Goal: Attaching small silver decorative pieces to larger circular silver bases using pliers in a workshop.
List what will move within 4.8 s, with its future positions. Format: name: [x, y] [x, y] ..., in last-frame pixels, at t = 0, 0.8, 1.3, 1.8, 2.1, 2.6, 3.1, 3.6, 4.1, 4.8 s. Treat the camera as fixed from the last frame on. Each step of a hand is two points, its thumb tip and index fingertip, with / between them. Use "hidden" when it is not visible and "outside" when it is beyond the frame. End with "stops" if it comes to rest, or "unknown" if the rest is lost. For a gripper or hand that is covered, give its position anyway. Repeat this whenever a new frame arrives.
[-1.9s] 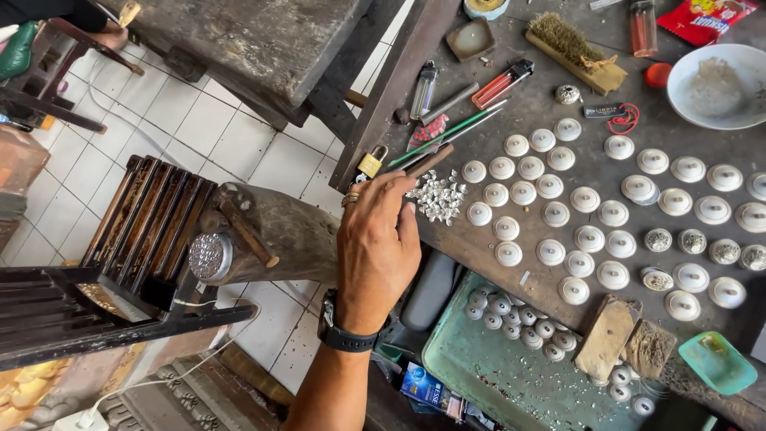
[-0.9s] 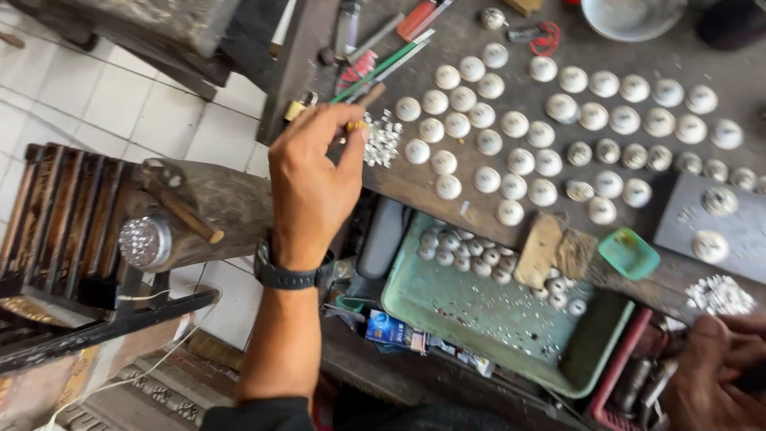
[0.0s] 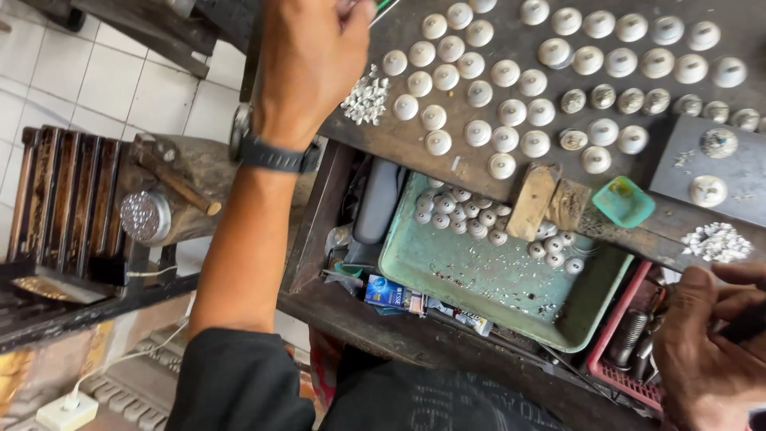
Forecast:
dark-handled cutting pliers: [744, 323] [733, 295] [733, 282] [730, 269] [726, 269] [713, 264] [710, 263] [701, 256] [683, 275] [644, 263]
right hand: [706, 265]/[714, 273] [677, 259]/[687, 301] [671, 256]/[688, 301] [667, 252]/[690, 297] [662, 254]/[688, 295] [658, 247]/[679, 292] [657, 244]/[679, 288] [665, 257]/[683, 279] [634, 303]/[668, 333] [605, 302]/[650, 315]

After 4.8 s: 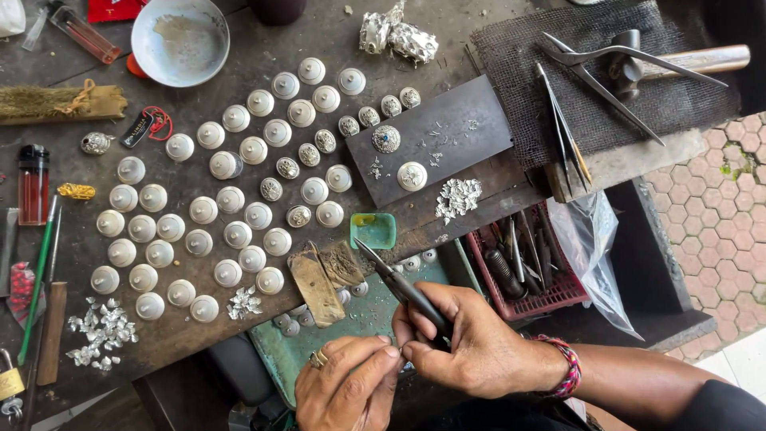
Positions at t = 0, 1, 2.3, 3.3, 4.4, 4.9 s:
dark-handled cutting pliers: [405, 289] [341, 380] [354, 370] [399, 357] [339, 390] [338, 392]
tiny silver leaf piece: hidden [270, 391] [262, 385] [345, 377] [263, 401] [258, 405]
left hand: [399, 354]/[398, 350] [270, 394]/[260, 401] [263, 387]/[254, 399] [341, 382]/[339, 390] [260, 403]/[257, 410] [254, 406]/[252, 415]
right hand: [404, 347]/[437, 332] [340, 411]/[348, 404] [352, 401]/[367, 391] [362, 376]/[397, 386] [339, 424]/[345, 417] [335, 424]/[346, 416]

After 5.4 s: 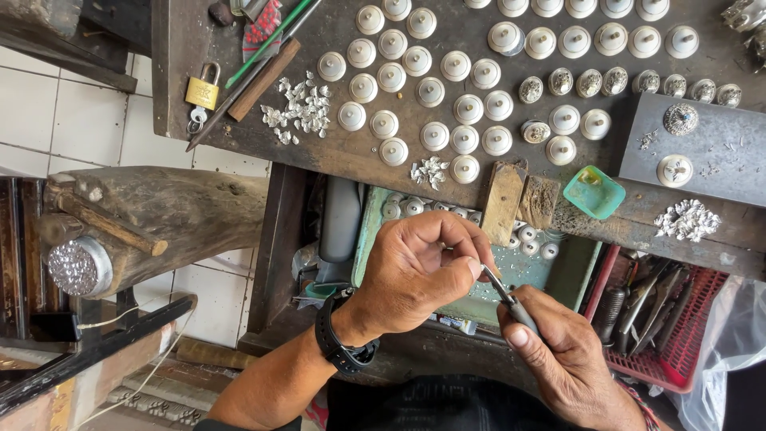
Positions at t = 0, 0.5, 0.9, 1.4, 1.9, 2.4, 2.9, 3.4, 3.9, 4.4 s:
dark-handled cutting pliers: [513, 306] [574, 324] [612, 329] [605, 318] [524, 303] [507, 304] [507, 305] [509, 306] [599, 344] [593, 328]
tiny silver leaf piece: [482, 267] [510, 287] [541, 313] [536, 309] [496, 278] [482, 262] [481, 263] [483, 263] [530, 310] [541, 315]
left hand: [477, 265]/[468, 271] [507, 287]/[501, 292] [538, 313]/[533, 312] [527, 310]/[525, 311] [490, 280]/[487, 283] [476, 265]/[470, 269] [478, 266]/[467, 268] [480, 265]/[470, 271] [525, 308]/[521, 313] [531, 311]/[534, 310]
right hand: [512, 328]/[503, 337] [524, 330]/[566, 349] [550, 322]/[593, 341] [546, 315]/[583, 335] [530, 337]/[523, 357] [506, 334]/[485, 336] [508, 330]/[487, 334] [510, 330]/[502, 338] [542, 327]/[573, 338] [549, 322]/[587, 330]

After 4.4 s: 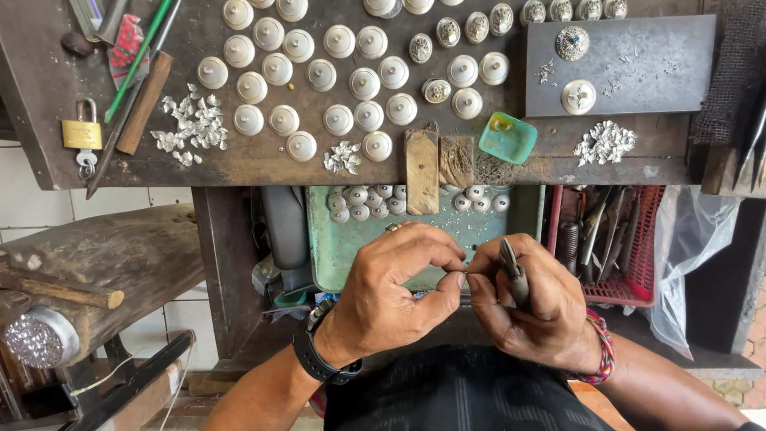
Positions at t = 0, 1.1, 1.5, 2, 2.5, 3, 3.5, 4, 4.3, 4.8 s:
dark-handled cutting pliers: [515, 273] [438, 274] [442, 273] [533, 281] [526, 279] [706, 144] [689, 183] [663, 210] [649, 224] [624, 216]
tiny silver leaf piece: [464, 273] [393, 237] [395, 237] [455, 277] hidden hidden hidden hidden hidden hidden
left hand: [455, 272]/[455, 270] [389, 238]/[381, 246] [390, 238]/[381, 248] [448, 275]/[449, 283] [479, 271]/[481, 271] [499, 267]/[489, 258] [359, 200]/[355, 187] [311, 173]/[314, 162] [349, 184]/[347, 168] [389, 212]/[387, 215]
right hand: [475, 277]/[507, 277] [438, 299]/[430, 305] [441, 298]/[441, 303] [473, 282]/[514, 302] [512, 278]/[534, 282] [665, 140]/[665, 151] [627, 155]/[628, 162] [611, 175]/[613, 169] [610, 173]/[616, 172] [563, 207]/[588, 249]

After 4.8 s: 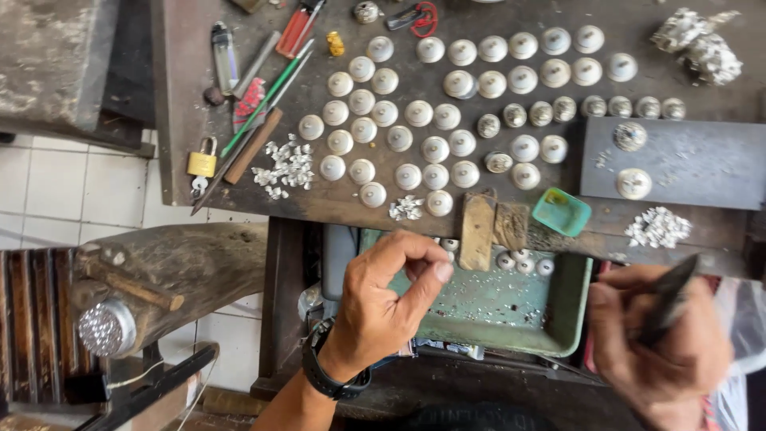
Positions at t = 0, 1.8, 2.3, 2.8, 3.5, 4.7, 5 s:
dark-handled cutting pliers: [667, 302] [581, 301] [604, 338] [596, 346] [593, 307] [503, 321] [497, 319]
tiny silver leaf piece: hidden hidden [527, 333] [539, 324] [537, 325] [470, 294] [466, 293]
left hand: [447, 266]/[444, 268] [473, 324]/[468, 327] [516, 322]/[527, 313] [533, 322]/[539, 315] [531, 326]/[534, 321] [466, 294]/[460, 302] [461, 292]/[454, 302]
right hand: [606, 283]/[630, 328] [551, 272]/[555, 284] [538, 326]/[564, 356] [542, 328]/[573, 370] [540, 322]/[569, 352] [506, 348]/[482, 342] [499, 349]/[480, 343]

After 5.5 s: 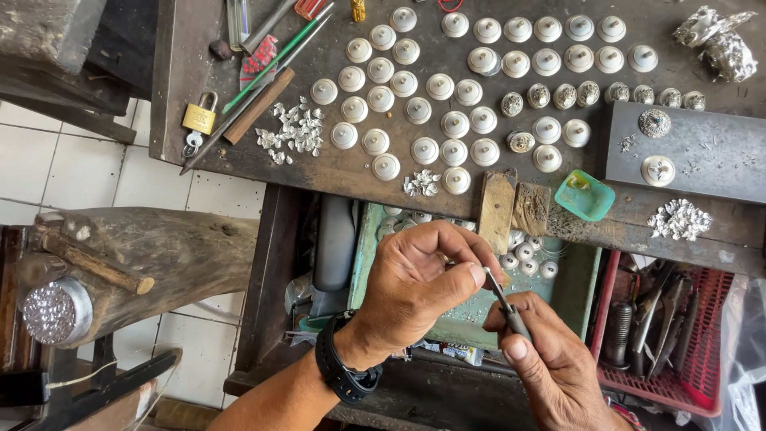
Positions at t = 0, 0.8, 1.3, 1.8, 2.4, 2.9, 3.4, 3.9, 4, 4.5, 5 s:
dark-handled cutting pliers: [509, 311] [516, 314] [601, 292] [584, 344] [593, 336] [512, 316] [510, 315] [508, 316] [513, 317] [598, 343] [601, 327]
tiny silver leaf piece: [486, 269] [488, 268] [528, 318] [530, 316] [524, 312] [489, 270] [490, 271] [489, 271] [488, 271] [538, 324] [545, 327]
left hand: [482, 268]/[471, 278] [486, 266]/[477, 277] [522, 318]/[516, 324] [528, 314]/[523, 321] [517, 304]/[518, 314] [482, 266]/[484, 272] [482, 265]/[483, 273] [481, 270]/[480, 273] [482, 271]/[480, 274] [531, 318]/[531, 324] [534, 323]/[536, 322]
right hand: [514, 341]/[490, 341] [515, 339]/[504, 342] [546, 305]/[585, 333] [536, 330]/[587, 358] [531, 329]/[584, 363] [515, 344]/[488, 349] [515, 342]/[488, 348] [508, 342]/[498, 353] [513, 343]/[502, 352] [538, 334]/[579, 347] [551, 330]/[589, 358]

